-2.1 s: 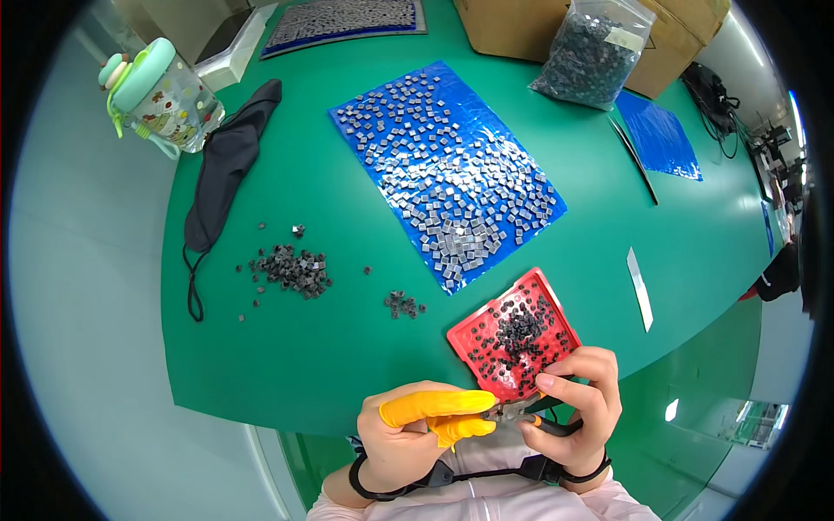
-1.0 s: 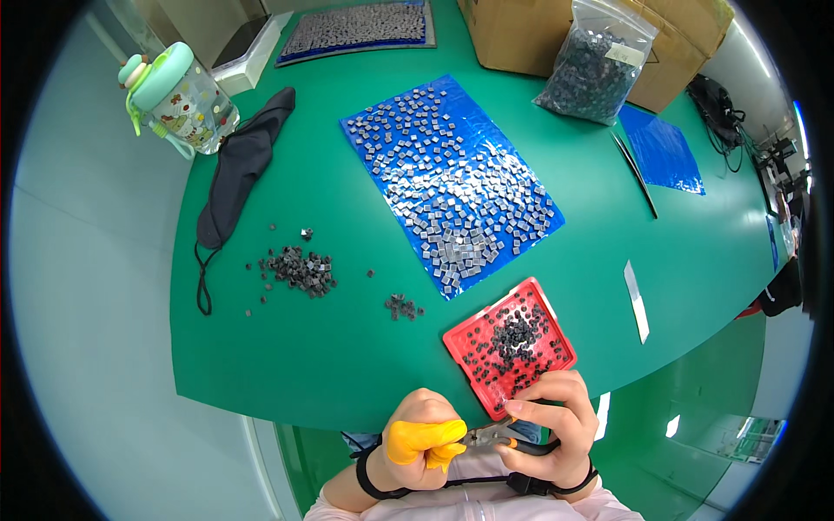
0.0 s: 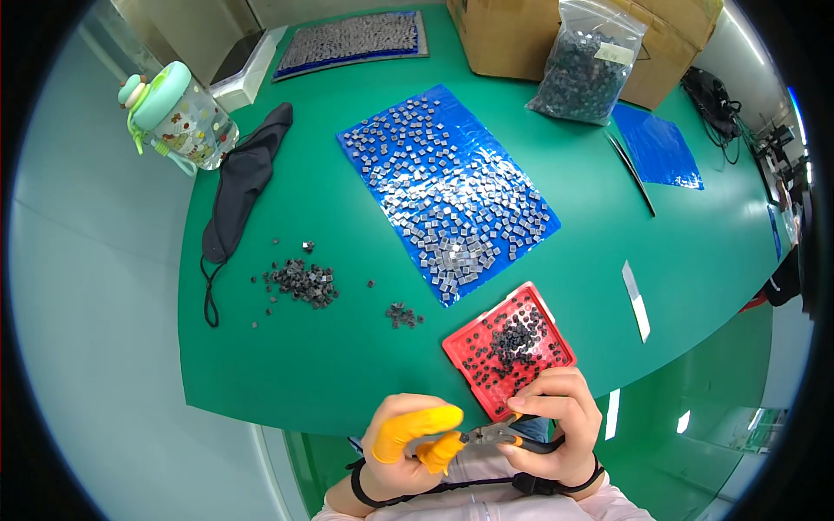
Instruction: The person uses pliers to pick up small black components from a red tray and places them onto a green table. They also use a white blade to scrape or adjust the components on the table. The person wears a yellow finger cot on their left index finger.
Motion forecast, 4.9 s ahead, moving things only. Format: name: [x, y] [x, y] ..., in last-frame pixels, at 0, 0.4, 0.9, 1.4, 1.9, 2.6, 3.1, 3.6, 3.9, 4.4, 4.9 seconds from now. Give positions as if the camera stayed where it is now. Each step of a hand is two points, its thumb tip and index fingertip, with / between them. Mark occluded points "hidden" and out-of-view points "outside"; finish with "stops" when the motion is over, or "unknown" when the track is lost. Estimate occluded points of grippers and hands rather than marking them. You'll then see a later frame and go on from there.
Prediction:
small black component: [464, 438] [458, 455] [464, 458] [465, 454] [466, 462] [466, 458] [472, 439] [472, 457] [472, 464] [470, 453] [479, 457]
left hand: [458, 431]/[447, 412] [451, 455]/[452, 446] [457, 460]/[463, 446] [458, 449]/[463, 440] [462, 468]/[468, 449] [469, 462]/[467, 442] [448, 441]/[442, 410] [459, 456]/[454, 433] [463, 471]/[465, 444] [468, 444]/[469, 427] [456, 451]/[464, 437]
right hand: [495, 442]/[514, 403] [491, 453]/[504, 417] [500, 454]/[513, 416] [499, 450]/[515, 412] [496, 459]/[511, 420] [502, 454]/[524, 415] [501, 445]/[520, 404] [500, 454]/[518, 414] [501, 460]/[525, 420] [506, 450]/[529, 414] [504, 453]/[526, 414]

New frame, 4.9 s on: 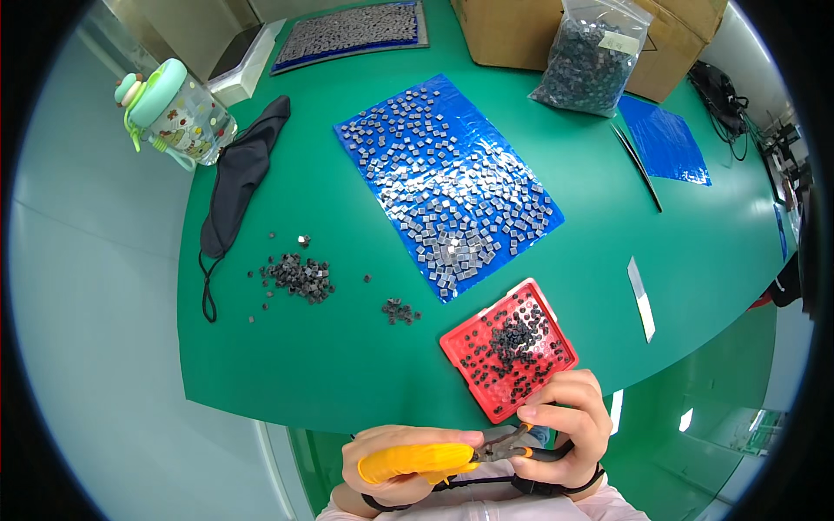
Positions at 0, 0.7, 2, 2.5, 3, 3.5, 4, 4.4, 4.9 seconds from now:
black and orange pliers: [521, 444] [555, 438] [675, 292] stops
white blade: [642, 298] [642, 298] [642, 298] [643, 289] [650, 307] [531, 436] stops
small black component: [476, 457] [455, 438] [464, 413] [467, 423] [483, 442] [490, 447] hidden hidden hidden
left hand: [453, 451]/[461, 437] [447, 440]/[453, 424] [463, 407]/[447, 404] [465, 422]/[454, 407] [482, 443]/[474, 424] [463, 444]/[477, 429] [459, 450]/[479, 435] [470, 440]/[482, 426] [482, 437]/[485, 426]
right hand: [503, 453]/[525, 415] [535, 446]/[561, 407] [666, 305]/[689, 286] [646, 316]/[657, 292] [636, 329]/[641, 315] [529, 430]/[548, 422] [532, 430]/[549, 423] [536, 428]/[546, 428] [537, 428]/[539, 431]

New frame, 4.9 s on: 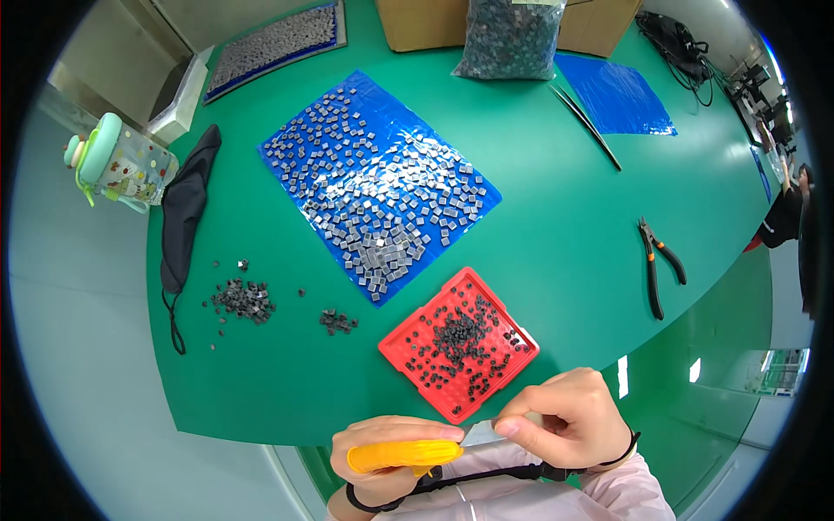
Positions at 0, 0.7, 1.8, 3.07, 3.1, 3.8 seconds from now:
black and orange pliers: [655, 255] [655, 255] [655, 255] [652, 253] [651, 251] [631, 340]
white blade: [498, 429] [534, 353] hidden [572, 304] stops
left hand: [443, 440]/[443, 430] [446, 425]/[431, 408] [368, 311]/[377, 287] [311, 353]/[309, 332] [316, 351]/[313, 330] [312, 378]/[310, 360]
right hand: [500, 428]/[505, 430] [528, 365]/[524, 350] unknown

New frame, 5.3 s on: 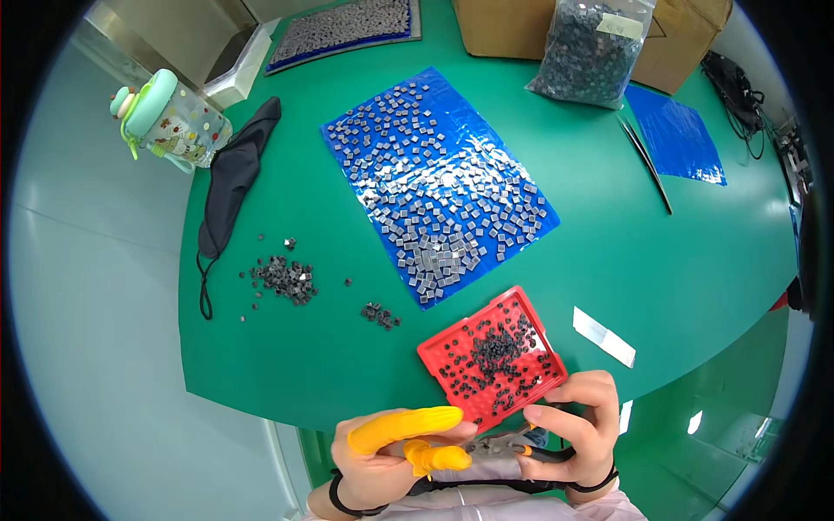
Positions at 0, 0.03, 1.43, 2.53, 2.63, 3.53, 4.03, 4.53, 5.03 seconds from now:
black and orange pliers: [521, 443] [525, 443] [521, 448] [525, 438] [525, 439] [528, 438] [525, 443] [528, 449] [543, 386]
left hand: [460, 439]/[450, 416] [461, 437]/[453, 418] [472, 455]/[469, 437] [469, 444]/[467, 424] [472, 440]/[466, 431] [475, 445]/[464, 427] [466, 436]/[461, 440] [462, 468]/[469, 443] [445, 452]/[449, 432]
right hand: [515, 452]/[527, 417] [516, 451]/[528, 417] [515, 456]/[532, 421] [516, 446]/[539, 411] [514, 449]/[537, 412] [516, 449]/[543, 410] [512, 457]/[533, 414] [517, 459]/[539, 422] [547, 409]/[564, 367]

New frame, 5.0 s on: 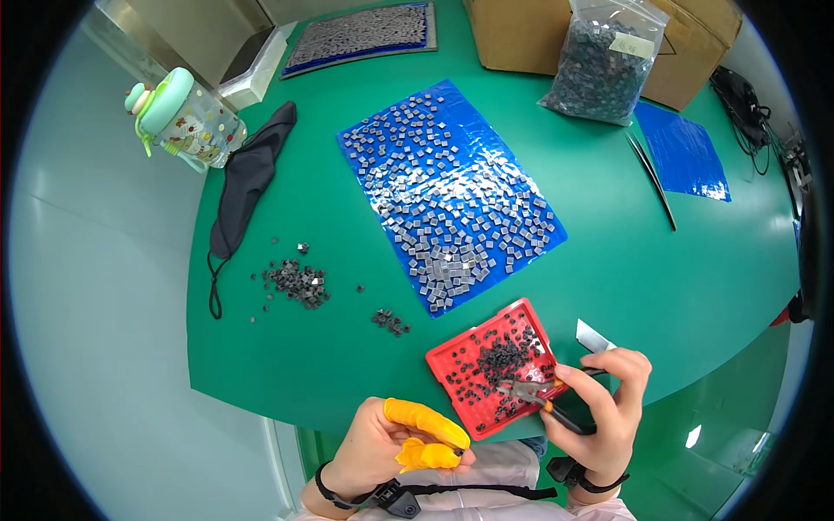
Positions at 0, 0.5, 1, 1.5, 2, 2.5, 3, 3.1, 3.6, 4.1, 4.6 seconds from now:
black and orange pliers: [546, 395] [542, 407] [660, 318] stops
white blade: [598, 341] [598, 341] [598, 341] [604, 339] [629, 330] [564, 420] [535, 446] stops
small black component: [459, 452] [492, 417] [472, 441] [472, 457] [474, 467] [501, 455] [470, 452] [469, 453] [475, 455] stops
left hand: [449, 455]/[454, 436] [472, 426]/[470, 408] [473, 438]/[467, 425] [461, 460]/[468, 440] [469, 468]/[474, 451] [476, 452]/[497, 432] [455, 446]/[464, 431] [453, 446]/[464, 432] [471, 455]/[467, 435] stops
right hand: [548, 417]/[567, 377] [545, 424]/[554, 387] [651, 345]/[680, 310] [614, 362]/[621, 338] [625, 351]/[627, 332] [553, 429]/[553, 413] [531, 445]/[518, 449] [521, 453]/[514, 450] [517, 452]/[506, 449] [538, 441]/[508, 445] [550, 444]/[512, 446]

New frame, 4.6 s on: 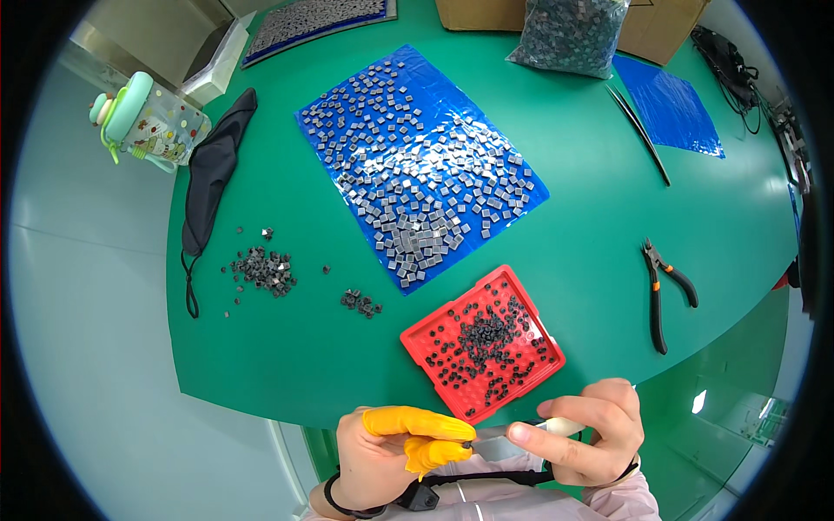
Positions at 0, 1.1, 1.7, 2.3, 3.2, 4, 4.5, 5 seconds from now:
white blade: [523, 438] [525, 441] [550, 432] [542, 440] [520, 437] [517, 436] [505, 444] [531, 442]
small black component: [467, 444] [471, 447] [468, 441] [472, 441] [479, 446] [478, 450] [482, 447] [487, 443]
left hand: [462, 448]/[459, 420] [456, 453]/[467, 432] [460, 456]/[461, 419] [467, 451]/[459, 417] [468, 451]/[468, 426] [464, 449]/[466, 430] [447, 449]/[462, 431] [481, 452]/[469, 425]
right hand: [549, 426]/[505, 434] [539, 427]/[509, 441] [556, 429]/[537, 418] [550, 429]/[543, 417] [530, 429]/[533, 420] [529, 432]/[531, 432] [521, 450]/[526, 447] [533, 443]/[535, 424]

